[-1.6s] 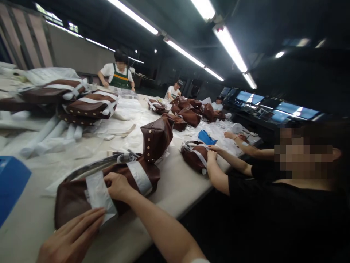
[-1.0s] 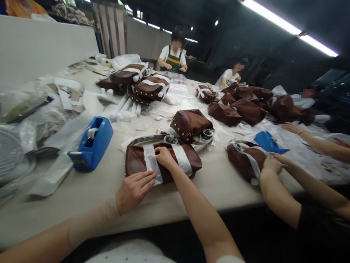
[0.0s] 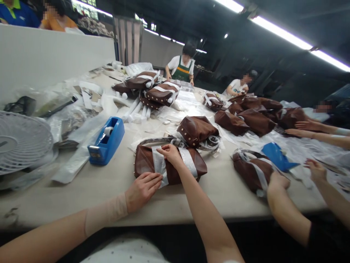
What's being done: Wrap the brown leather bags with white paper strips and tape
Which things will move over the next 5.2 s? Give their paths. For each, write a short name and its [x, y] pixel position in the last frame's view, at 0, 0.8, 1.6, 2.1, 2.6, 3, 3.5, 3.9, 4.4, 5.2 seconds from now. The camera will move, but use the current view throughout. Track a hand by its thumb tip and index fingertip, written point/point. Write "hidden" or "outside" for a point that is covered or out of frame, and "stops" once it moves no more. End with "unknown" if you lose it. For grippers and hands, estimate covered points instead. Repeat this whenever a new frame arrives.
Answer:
piece of clear tape: hidden hidden hidden [92, 152] [129, 170] [160, 184] [161, 183] [161, 183] [162, 184] [160, 188]
right hand: [158, 149]/[163, 149] [159, 142]/[159, 140] [94, 140]/[97, 144] [90, 154]/[94, 156] unknown

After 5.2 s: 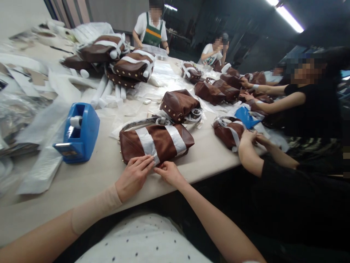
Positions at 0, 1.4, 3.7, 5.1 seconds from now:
brown leather bag: [156, 144] [160, 143] [152, 140] [146, 149]
white paper strip: [148, 145] [151, 145] [133, 144] [133, 144]
left hand: [146, 170]/[157, 162] [143, 166]/[149, 154] [152, 134]/[158, 134] [125, 133]/[126, 128]
right hand: [153, 169]/[160, 171] [165, 164]/[169, 169] [170, 136]/[169, 135] [142, 133]/[139, 124]

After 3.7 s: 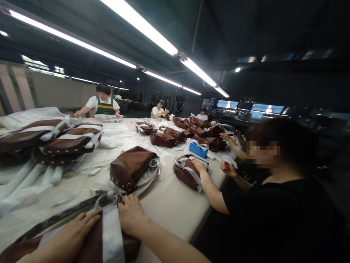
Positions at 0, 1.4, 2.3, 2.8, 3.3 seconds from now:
brown leather bag: [87, 237] [77, 262] [83, 246] stops
left hand: [91, 224]/[102, 217] [36, 248]/[46, 232] [34, 177]/[26, 174] [11, 160]/outside outside
right hand: [119, 212]/[119, 210] [70, 233]/[67, 218] unknown

